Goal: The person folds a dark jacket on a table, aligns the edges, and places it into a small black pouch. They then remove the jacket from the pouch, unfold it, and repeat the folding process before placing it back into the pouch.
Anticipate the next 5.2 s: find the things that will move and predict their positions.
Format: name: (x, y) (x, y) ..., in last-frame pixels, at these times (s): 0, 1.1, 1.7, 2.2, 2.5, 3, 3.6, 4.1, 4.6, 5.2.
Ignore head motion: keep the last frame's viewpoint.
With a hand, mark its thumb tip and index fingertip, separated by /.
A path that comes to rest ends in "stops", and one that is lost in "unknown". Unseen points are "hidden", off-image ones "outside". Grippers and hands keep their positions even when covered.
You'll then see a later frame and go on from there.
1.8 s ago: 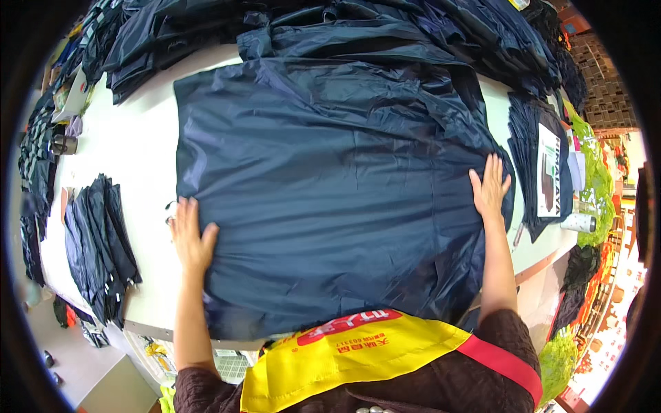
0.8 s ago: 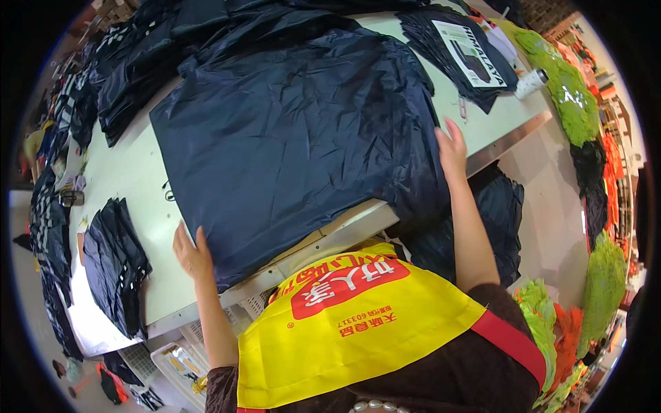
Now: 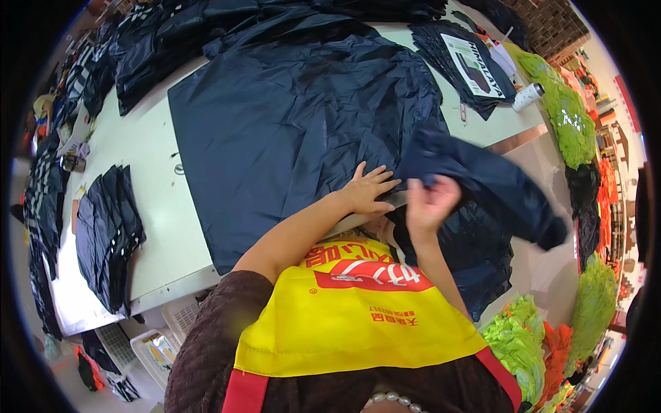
dark navy jacket: (305, 139) (313, 133) (290, 133) (286, 129) (298, 130) (298, 135) (296, 154) (294, 145) (294, 136) (292, 142)
left hand: (388, 210)/(396, 183) (166, 187)/(171, 180) (207, 215)/(209, 199) (192, 217)/(185, 223) (220, 209)/(212, 189) (221, 267)/(219, 242) (180, 235)/(177, 216) (253, 214)/(233, 196) (210, 97)/(202, 106) (176, 179)/(184, 180)
right hand: (416, 184)/(431, 178) (414, 139)/(418, 133) (352, 205)/(339, 181) (352, 206)/(338, 182) (356, 205)/(342, 182) (410, 184)/(392, 171) (389, 140)/(394, 142) (360, 183)/(355, 154) (371, 63)/(365, 50) (380, 95)/(368, 92)

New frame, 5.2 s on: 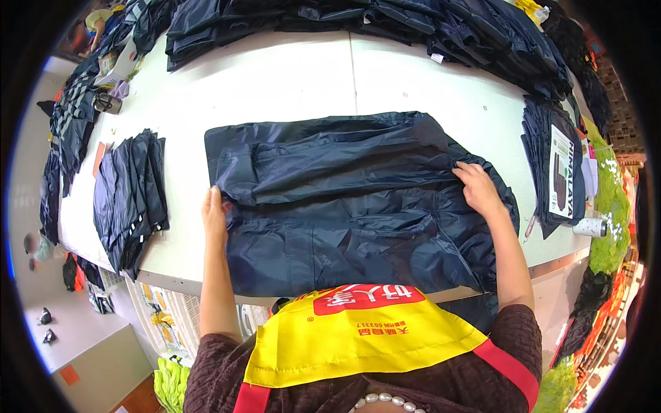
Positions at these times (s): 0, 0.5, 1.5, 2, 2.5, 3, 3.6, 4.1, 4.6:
dark navy jacket: (356, 204) (344, 196) (349, 193) (359, 198) (350, 188) (331, 235) (336, 193) (344, 186) (383, 175)
left hand: (214, 188)/(223, 189) (209, 135)/(224, 133) (200, 152)/(210, 149) (266, 157)/(262, 134) (237, 132)/(239, 114) (217, 250)/(216, 244) (230, 203)/(207, 197) (238, 216)/(239, 207) (314, 184)/(305, 186)
right hand: (468, 181)/(458, 170) (423, 116)/(419, 116) (420, 121)/(416, 118) (403, 142)/(426, 119) (431, 125)/(429, 114) (455, 253)/(444, 234) (408, 225)/(407, 188) (264, 211)/(264, 192) (314, 210)/(309, 215)

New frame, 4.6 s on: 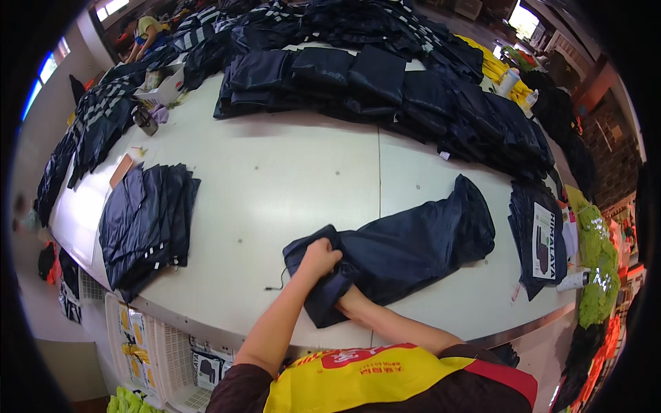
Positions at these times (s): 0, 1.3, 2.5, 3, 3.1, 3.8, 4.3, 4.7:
dark navy jacket: (398, 253) (392, 257) (418, 265) (431, 243) (429, 244) (421, 248) (372, 262) (353, 290)
folded dark navy pants: (377, 72) (389, 78) (363, 237) (358, 271) (357, 276) (371, 275) hidden hidden
left hand: (340, 255)/(331, 255) (353, 262)/(346, 259) (371, 310)/(363, 275) (370, 309)/(362, 291) (368, 323)/(367, 306) (384, 296)/(384, 256) (381, 283)/(380, 253) (354, 345)/(361, 326)
right hand: (333, 278)/(329, 282) (408, 86)/(405, 72) (394, 206)/(387, 201) (398, 257)/(395, 241) (396, 258)/(394, 242) (485, 221)/(487, 220) (320, 299)/(323, 275) (316, 325)/(309, 300)

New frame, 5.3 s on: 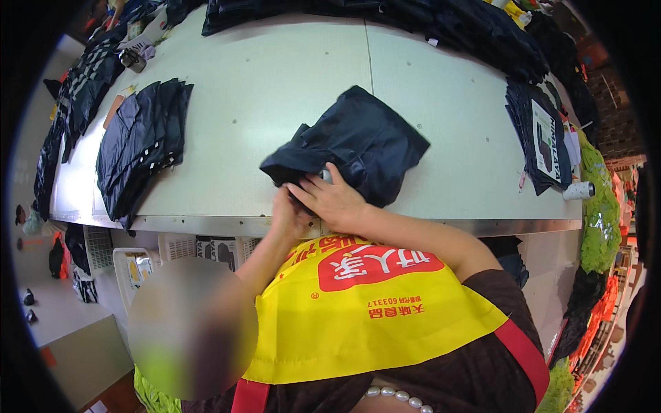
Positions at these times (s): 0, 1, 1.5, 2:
left hand: (288, 182)/(302, 186) (337, 213)/(364, 187) (344, 176)/(359, 166) (365, 175)/(363, 165)
right hand: (321, 216)/(299, 187) (372, 129)/(403, 114) (378, 140)/(384, 133) (358, 171)/(364, 128)

